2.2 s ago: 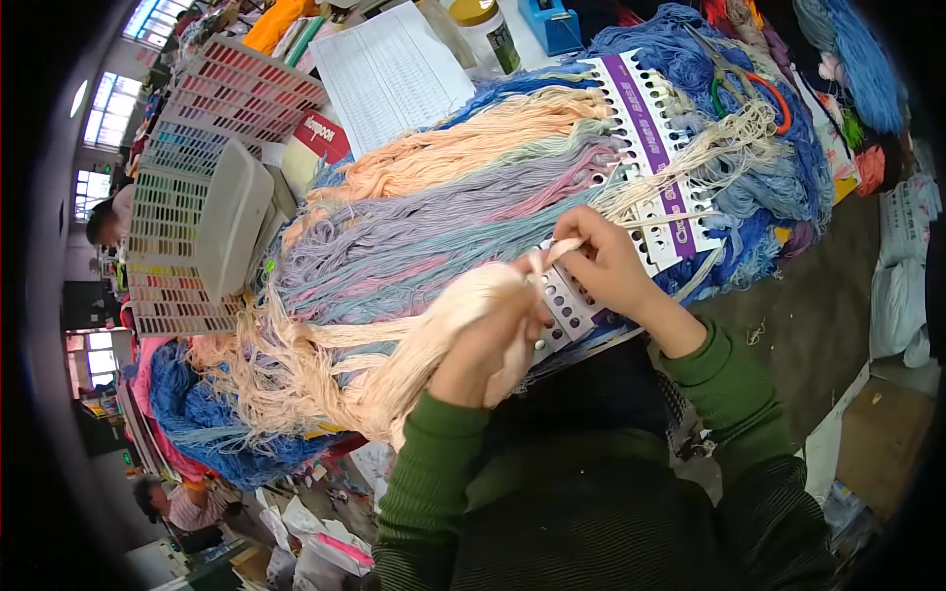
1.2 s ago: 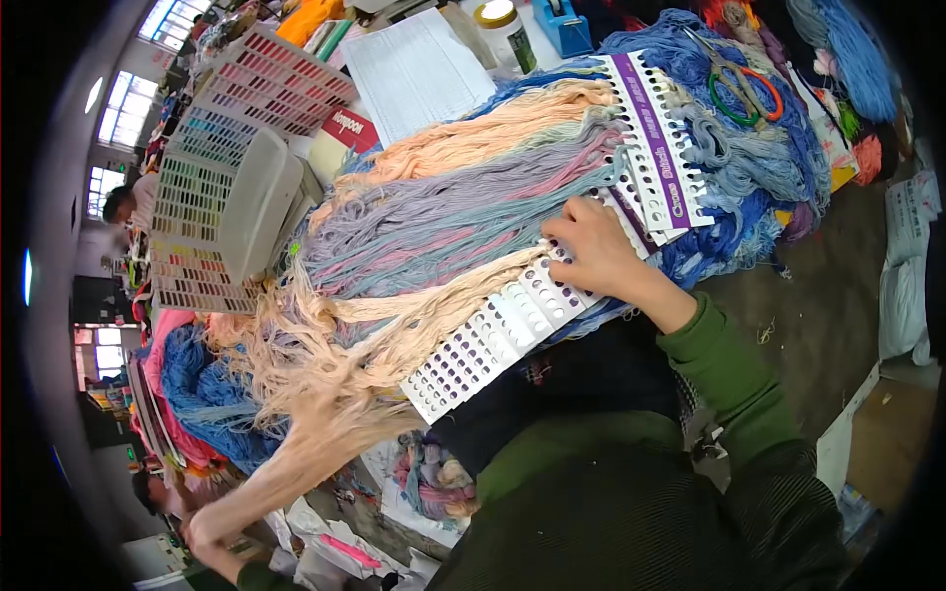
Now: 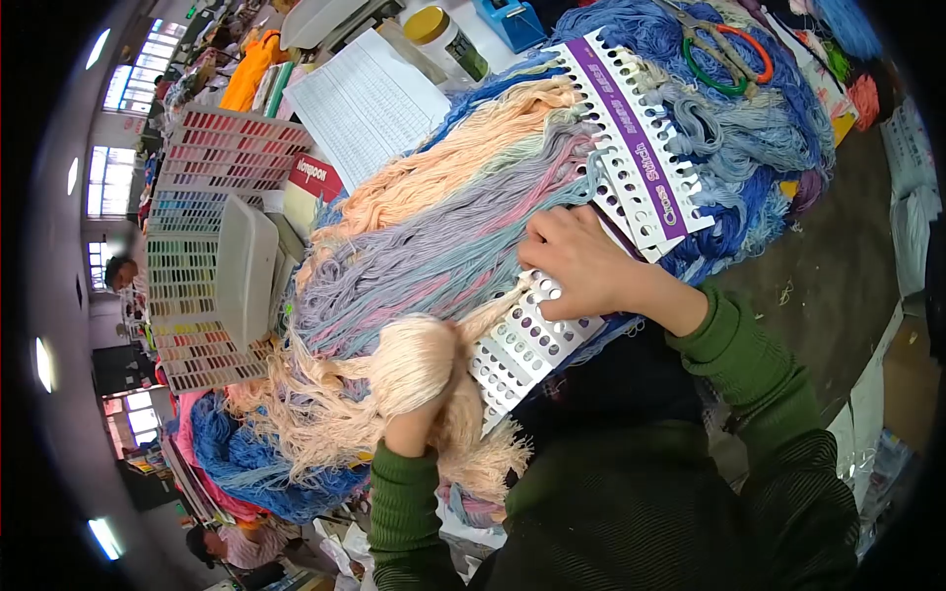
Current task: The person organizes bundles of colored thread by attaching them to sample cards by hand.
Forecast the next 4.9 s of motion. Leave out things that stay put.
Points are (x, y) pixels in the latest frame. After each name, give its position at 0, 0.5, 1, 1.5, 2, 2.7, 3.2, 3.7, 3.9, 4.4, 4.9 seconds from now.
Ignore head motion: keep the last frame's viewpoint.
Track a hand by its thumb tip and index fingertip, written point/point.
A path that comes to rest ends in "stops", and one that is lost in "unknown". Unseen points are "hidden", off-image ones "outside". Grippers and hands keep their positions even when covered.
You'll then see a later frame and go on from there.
large pale peach thread bundle: (417, 369) (381, 392) (388, 395) (423, 363) (447, 366) (426, 380) (447, 359) (448, 351) (449, 347) (449, 335) (390, 447)
thin pale peach thread bunch: (491, 310) (491, 310) (491, 310) hidden hidden hidden (514, 294) (529, 277) (516, 282) (510, 289) (438, 340)
left hand: (456, 344)/(453, 325) (416, 356)/(419, 347) (437, 369)/(447, 366) (492, 312)/(486, 296) (519, 330)/(524, 329) (460, 374)/(461, 350) (531, 306)/(537, 303) (535, 279)/(537, 287) (508, 299)/(514, 300) (487, 301)/(490, 298) (334, 405)/(334, 387)
right hand: (554, 301)/(536, 266) (540, 303)/(540, 295) (544, 273)/(547, 272) (532, 273)/(530, 282) (534, 281)/(527, 283) (788, 21)/(781, 11) (543, 269)/(547, 265) (556, 302)/(537, 277) (556, 287)/(542, 270) (548, 287)/(540, 261) (543, 298)/(531, 267)

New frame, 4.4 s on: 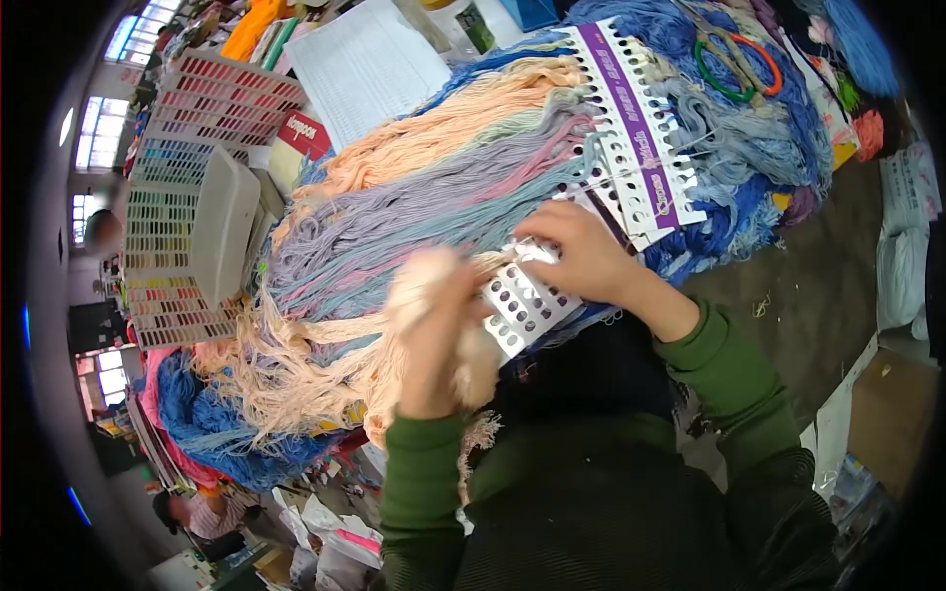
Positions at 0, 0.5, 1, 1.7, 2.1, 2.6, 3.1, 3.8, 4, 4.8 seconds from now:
large pale peach thread bundle: (424, 303) (355, 416) (406, 310) (323, 478) (380, 454) (384, 459) (387, 465) (391, 465) (389, 464) (395, 457)
thin pale peach thread bunch: (491, 263) (411, 310) (475, 278) (397, 307) stops
thin pale peach thread bunch: hidden hidden hidden hidden hidden (430, 436) (440, 428) (460, 425) (455, 434) (459, 434)
left hand: (467, 271)/(470, 269) (300, 367)/(301, 348) (439, 304)/(443, 298) (244, 488)/(249, 476) (390, 442)/(438, 403) (413, 445)/(453, 417) (406, 454)/(447, 413) (404, 454)/(456, 416) (406, 458)/(449, 417) (425, 445)/(446, 429)
right hand: (531, 263)/(526, 236) (525, 274)/(516, 241) (527, 275)/(522, 244) (514, 276)/(507, 243) (452, 433)/(450, 429) (453, 443)/(446, 445) (444, 446)/(441, 449) (458, 456)/(451, 446) (464, 453)/(460, 454) (467, 450)/(455, 447)

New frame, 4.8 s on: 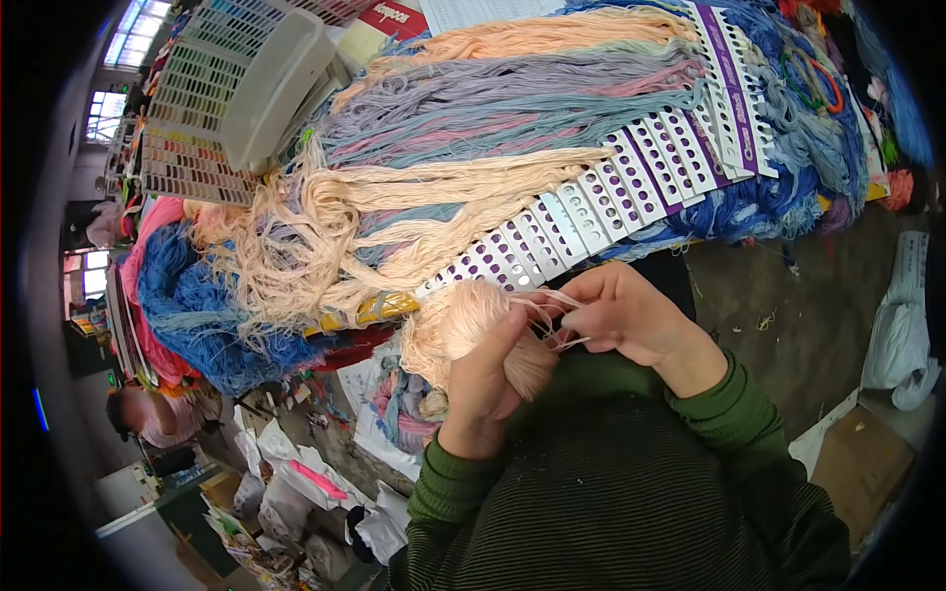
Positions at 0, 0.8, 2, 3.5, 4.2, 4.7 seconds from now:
left hand: (513, 311)/(539, 297) (502, 310)/(550, 286) (529, 315)/(549, 288) (512, 329)/(549, 288) (541, 322)/(564, 294) (521, 329)/(550, 317)
right hand: (570, 318)/(549, 318) (559, 323)/(552, 328) (569, 327)/(558, 324) (550, 319)/(534, 317) (569, 329)/(563, 329) (589, 329)/(583, 332)

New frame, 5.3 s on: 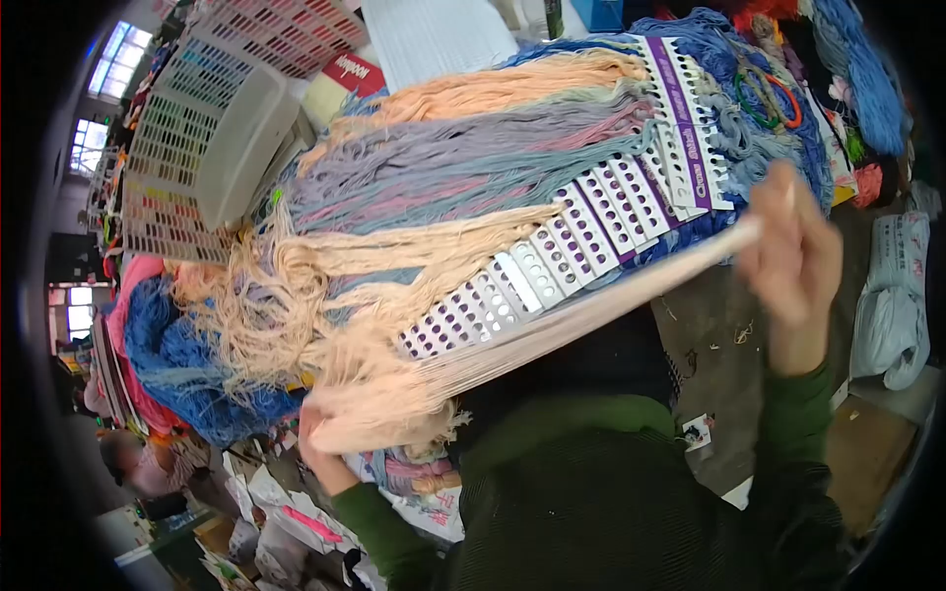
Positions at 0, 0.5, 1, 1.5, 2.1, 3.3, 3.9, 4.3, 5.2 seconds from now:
large pale peach thread bundle: (372, 402) (412, 317) (485, 244) (493, 231) (515, 203) (510, 214) (279, 350) (308, 422) (496, 264)
thin pale peach thread bunch: (621, 300) (726, 64) (662, 121) (665, 126) (658, 144) (556, 195) (405, 227) (420, 222) (420, 222)
left hand: (310, 409)/(317, 399) (422, 239)/(439, 227) (595, 206)/(600, 211) (600, 183)/(601, 191) (605, 187)/(609, 171) (582, 196)/(581, 194) (176, 349)/(173, 326) (278, 421)/(269, 398) (558, 219)/(556, 209)
right hand: (815, 215)/(797, 195) (661, 117)/(659, 120) (615, 199)/(614, 176) (625, 201)/(615, 177) (630, 183)/(627, 172) (613, 172)/(603, 169) (598, 204)/(587, 173) (599, 208)/(587, 179) (589, 214)/(596, 198)

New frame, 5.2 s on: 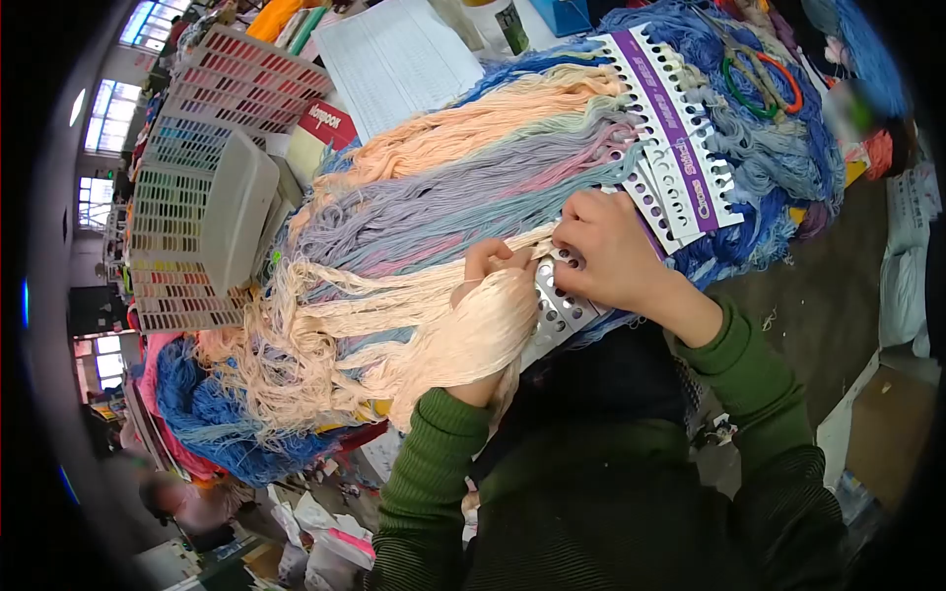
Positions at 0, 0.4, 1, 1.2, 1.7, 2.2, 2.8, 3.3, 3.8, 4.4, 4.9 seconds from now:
large pale peach thread bundle: (476, 328) (486, 333) (494, 331) (489, 332) (481, 323) (345, 461) (395, 476) (388, 470) (400, 470) (405, 475) (409, 471)
thin pale peach thread bunch: hidden hidden hidden hidden hidden hidden hidden (443, 437) (455, 451) (480, 446) (482, 448)
left hand: (536, 272)/(533, 261) (539, 269)/(525, 260) (548, 274)/(525, 258) (538, 280)/(521, 263) (541, 280)/(522, 269) (224, 463)/(226, 472) (407, 476)/(427, 458) (390, 457)/(439, 414) (403, 453)/(461, 423) (407, 459)/(465, 431) (451, 466)/(475, 437)
right hand: (566, 265)/(572, 246) (569, 266)/(574, 245) (571, 266)/(576, 246) (574, 268)/(582, 248) (571, 269)/(583, 253) (592, 266)/(593, 243) (475, 269)/(462, 252) (465, 440)/(459, 441) (475, 459)/(472, 462) (481, 461)/(478, 463) (485, 468)/(483, 469)

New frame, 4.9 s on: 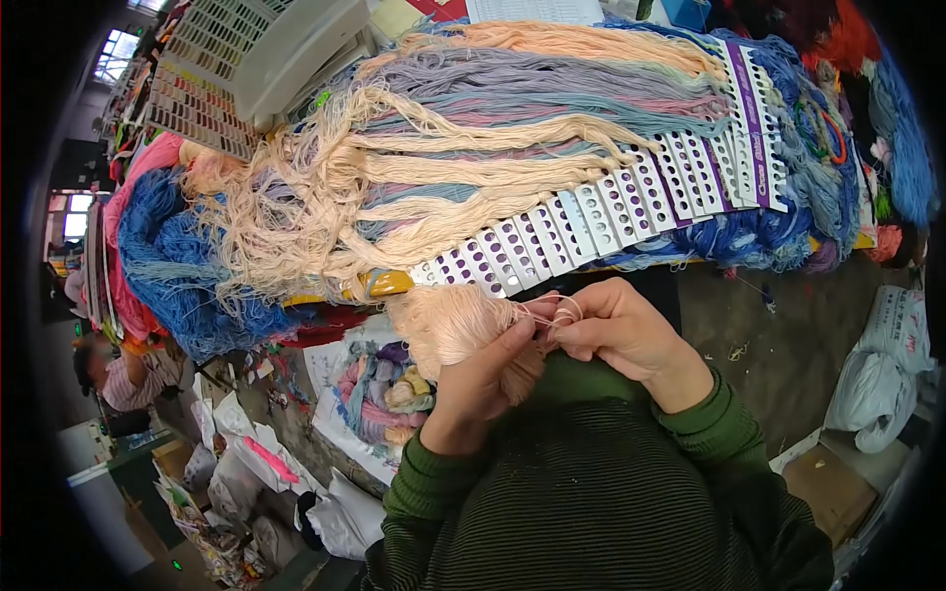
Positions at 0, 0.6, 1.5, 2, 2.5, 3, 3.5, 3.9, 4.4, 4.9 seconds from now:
thin pale peach thread bunch: (568, 307) (573, 301) (562, 294) (568, 287) (563, 287) (570, 301) (567, 297) (565, 295) (563, 310) (562, 316)
left hand: (525, 322)/(555, 298) (500, 319)/(549, 287) (518, 311)/(542, 292) (514, 308)/(536, 286) (516, 310)/(538, 288) (496, 312)/(552, 289) (500, 311)/(547, 288) (511, 312)/(549, 294) (490, 315)/(548, 298) (478, 357)/(496, 362)
right hand: (565, 333)/(559, 336) (550, 323)/(539, 326) (549, 319)/(541, 325) (553, 304)/(533, 302) (555, 303)/(539, 309) (548, 322)/(546, 329) (552, 321)/(534, 313) (561, 319)/(553, 317) (552, 337)/(541, 336) (597, 341)/(594, 341)

